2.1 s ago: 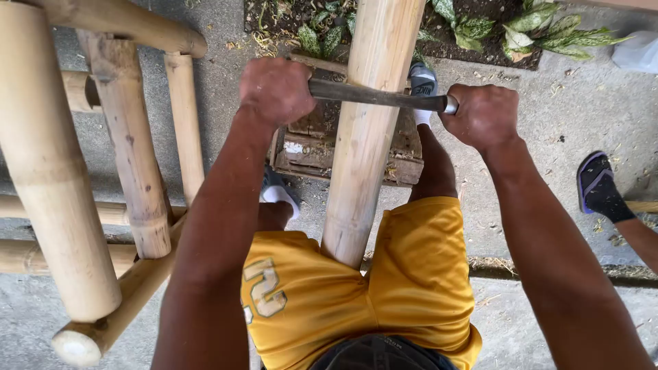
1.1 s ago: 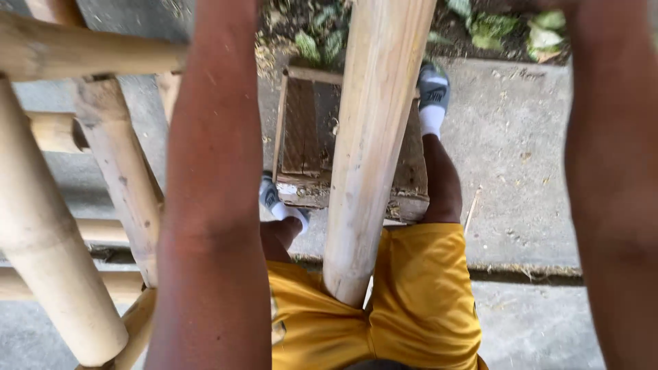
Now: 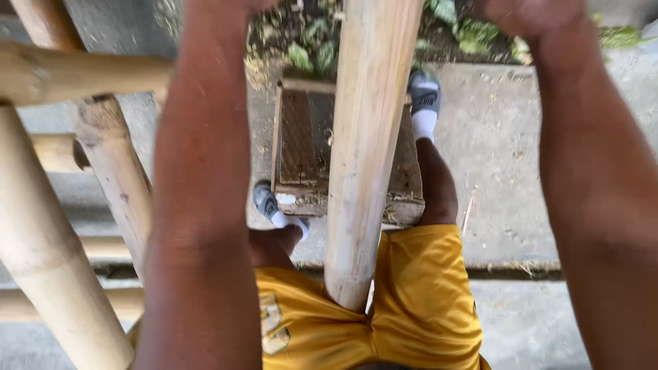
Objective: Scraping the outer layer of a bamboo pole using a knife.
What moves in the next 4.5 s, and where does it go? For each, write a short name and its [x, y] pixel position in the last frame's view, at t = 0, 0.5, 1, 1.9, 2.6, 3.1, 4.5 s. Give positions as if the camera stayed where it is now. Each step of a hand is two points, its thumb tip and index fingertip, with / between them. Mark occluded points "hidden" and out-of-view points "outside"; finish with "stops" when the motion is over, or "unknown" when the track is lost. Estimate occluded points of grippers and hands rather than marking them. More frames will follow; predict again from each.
long dark knife: [402, 99] [398, 151] [397, 124] [397, 71] [417, 120] [446, 135] [382, 290]
thick scraped bamboo pole: [370, 103] [370, 103] [370, 103] [370, 103] [370, 103] [401, 123] [377, 131]
left hand: [302, 28]/[293, 21] [301, 140]/[289, 150] outside [300, 67]/[285, 73] [316, 120]/[307, 123] [362, 264]/[355, 225] [328, 303]/[329, 273]
right hand: [498, 21]/[498, 31] [459, 131]/[466, 146] outside [462, 57]/[474, 76] [474, 125]/[484, 122] [463, 192]/[480, 208] [416, 297]/[429, 292]

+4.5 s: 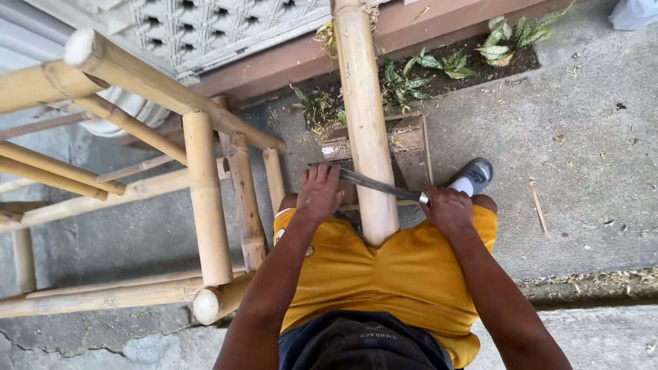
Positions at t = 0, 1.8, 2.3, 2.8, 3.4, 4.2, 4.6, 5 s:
long dark knife: [382, 187] hidden hidden [368, 49] [384, 172] [375, 129] [372, 73] [369, 63]

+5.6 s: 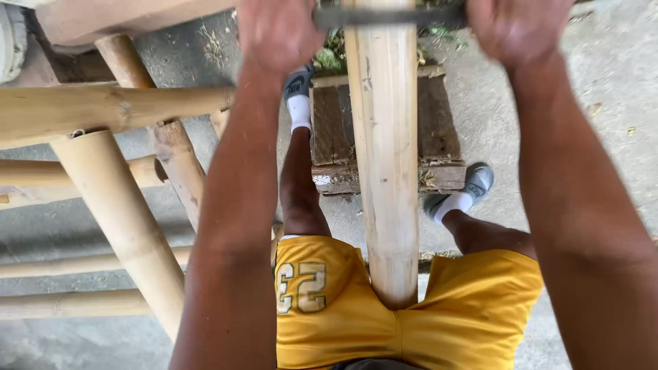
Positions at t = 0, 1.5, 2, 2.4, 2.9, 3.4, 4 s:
long dark knife: [403, 17] [407, 73] [410, 81] [413, 87] [417, 95] [424, 274] [447, 262]
left hand: [323, 28]/[305, 37] [319, 76]/[309, 70] [310, 54]/[303, 51] unknown
right hand: outside/[488, 24] [491, 28]/[501, 59] unknown

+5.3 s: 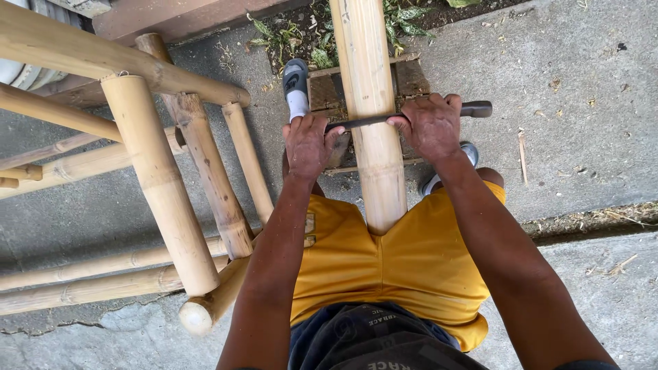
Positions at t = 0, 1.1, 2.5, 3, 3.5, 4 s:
long dark knife: [391, 118] [396, 96] [376, 15] outside outside [372, 23]
left hand: [344, 130]/[325, 124] [346, 105]/[325, 102] [338, 22]/[315, 25] unknown
right hand: [387, 122]/[407, 120] [390, 101]/[409, 102] [381, 15]/[396, 28] unknown

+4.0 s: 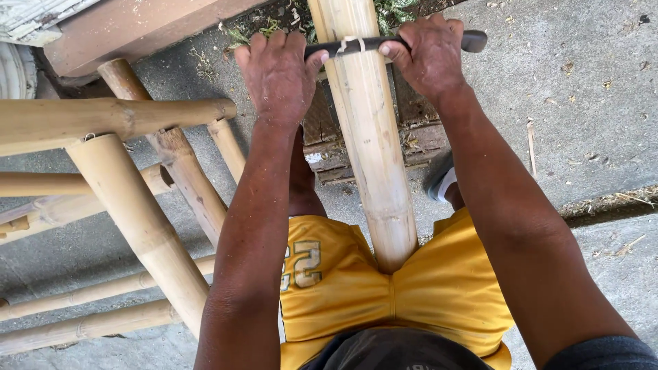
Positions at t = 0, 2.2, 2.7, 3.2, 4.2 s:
long dark knife: [372, 43] outside outside [361, 22] [388, 106]
left hand: [329, 58]/[300, 51] outside outside [318, 35]/[291, 31] [343, 120]/[319, 116]
right hand: [378, 53]/[403, 55] outside outside [370, 29]/[396, 34] [394, 110]/[409, 110]

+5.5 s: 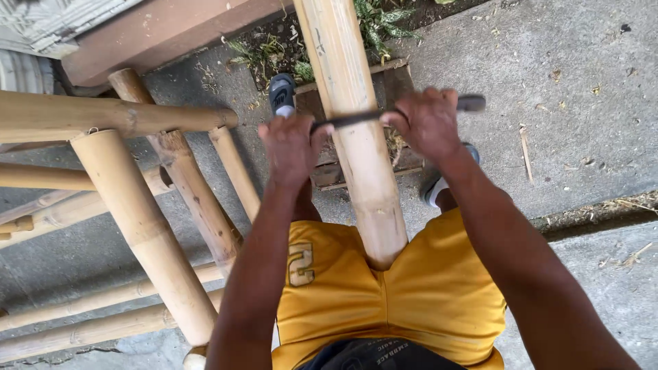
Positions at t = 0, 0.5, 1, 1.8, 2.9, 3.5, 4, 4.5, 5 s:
long dark knife: [378, 114] [355, 37] [371, 93] [384, 183] [379, 134] [389, 169] [393, 211] [375, 123] [387, 167]
left hand: [332, 129]/[312, 134] [314, 44]/[292, 37] [329, 107]/[304, 108] [341, 198]/[318, 196] [340, 142]/[317, 135] [347, 177]/[325, 171] [353, 220]/[335, 214] [337, 128]/[321, 113] [348, 172]/[327, 164]
right hand: [379, 116]/[402, 122] [366, 45]/[386, 45] [374, 98]/[392, 97] [386, 189]/[403, 185] [385, 139]/[405, 141] [395, 174]/[415, 172] [400, 214]/[416, 209] [383, 132]/[408, 135] [395, 172]/[415, 172]

